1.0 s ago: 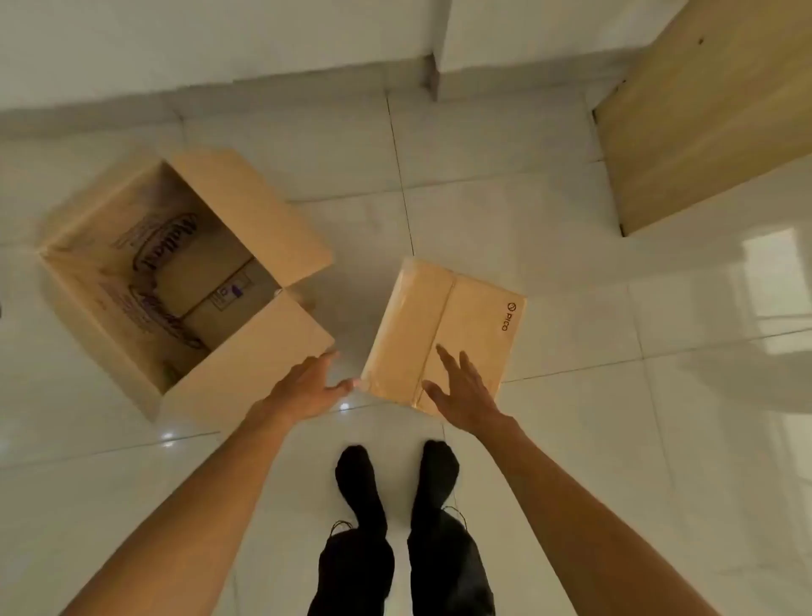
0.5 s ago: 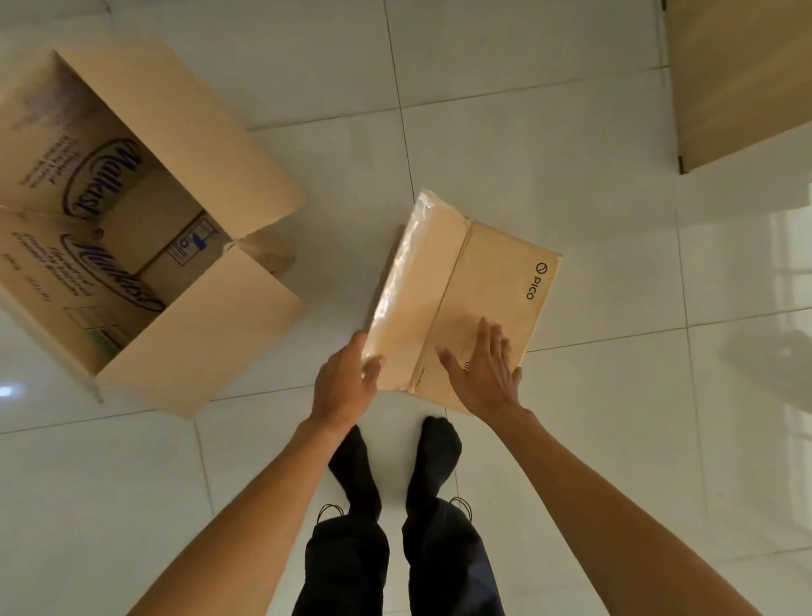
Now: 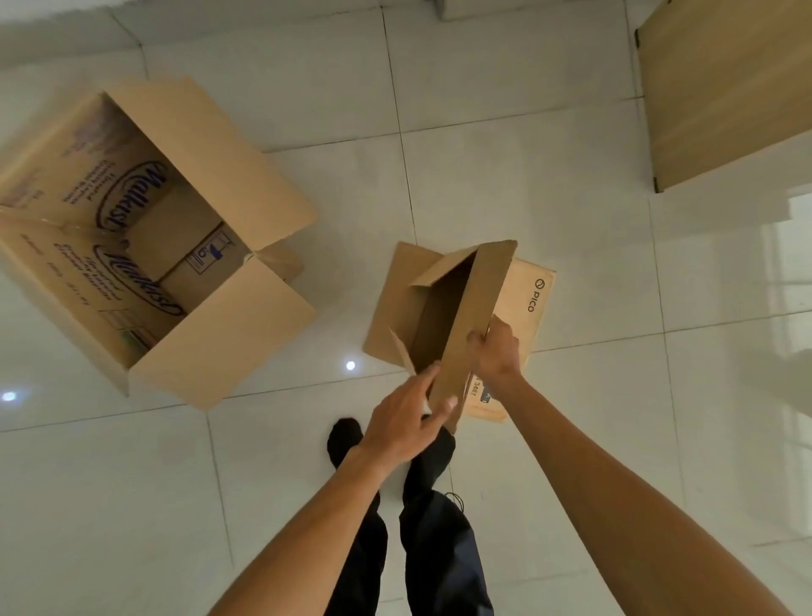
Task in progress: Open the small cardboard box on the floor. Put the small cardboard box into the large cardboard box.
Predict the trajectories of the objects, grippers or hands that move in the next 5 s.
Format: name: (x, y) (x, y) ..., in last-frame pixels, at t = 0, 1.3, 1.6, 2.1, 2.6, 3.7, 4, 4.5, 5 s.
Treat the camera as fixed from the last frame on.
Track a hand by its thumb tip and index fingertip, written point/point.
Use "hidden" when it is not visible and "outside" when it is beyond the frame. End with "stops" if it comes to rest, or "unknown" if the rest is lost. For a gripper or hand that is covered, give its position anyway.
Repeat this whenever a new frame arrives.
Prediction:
small cardboard box: (457, 330) (195, 242) (228, 240) (175, 316) outside (24, 204) (23, 210) (45, 227) (143, 247)
left hand: (454, 397)/(438, 361) (210, 330)/(250, 341) (191, 343)/(201, 344) (68, 321)/(106, 338) outside outside outside outside/(10, 125) (122, 175)/(110, 169)
right hand: (478, 332)/(479, 324) (372, 283)/(345, 223) outside/(463, 59) (191, 182)/(247, 171) outside/(79, 115) (94, 131)/(161, 173) (105, 180)/(176, 213) (132, 246)/(156, 282) (207, 266)/(222, 287)

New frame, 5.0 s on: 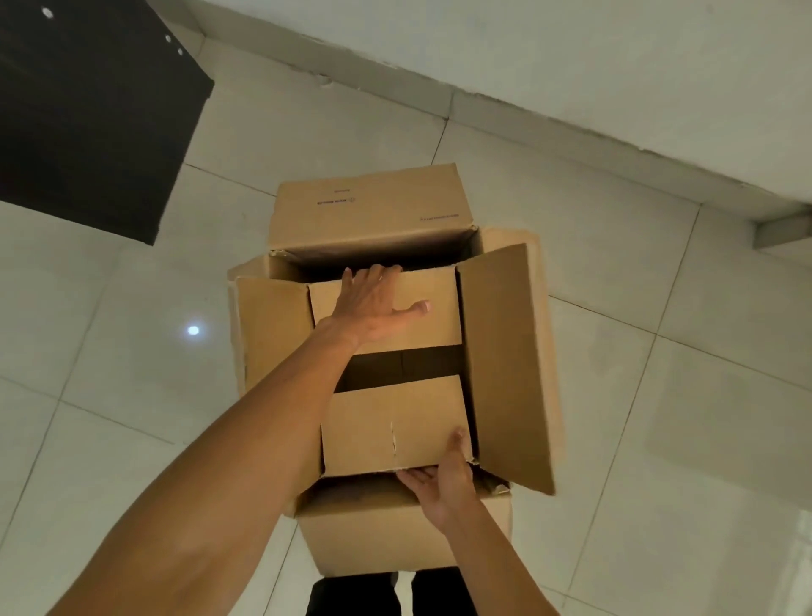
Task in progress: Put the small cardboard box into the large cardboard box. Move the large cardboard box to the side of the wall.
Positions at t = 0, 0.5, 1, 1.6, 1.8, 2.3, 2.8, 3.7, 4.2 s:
small cardboard box: (392, 371) (397, 369) (386, 374) (387, 356) (384, 358) (384, 357) (365, 314) (272, 141) (235, 80)
large cardboard box: (391, 368) (391, 368) (391, 368) (391, 368) (391, 368) (390, 364) (370, 314) (265, 135) (237, 73)
left hand: (430, 302)/(400, 268) (384, 340)/(362, 288) (330, 407)/(293, 343) (380, 403)/(364, 335) (366, 404)/(350, 349) (300, 411)/(258, 375) (308, 400)/(309, 383) (194, 166)/(116, 152) (146, 106)/(77, 92)
right hand: (450, 430)/(437, 442) (441, 443)/(450, 443) (457, 403)/(481, 365) (413, 405)/(427, 366) (413, 408)/(426, 376) (469, 428)/(532, 388) (478, 356)/(523, 316) (372, 184)/(402, 148) (331, 114)/(351, 70)

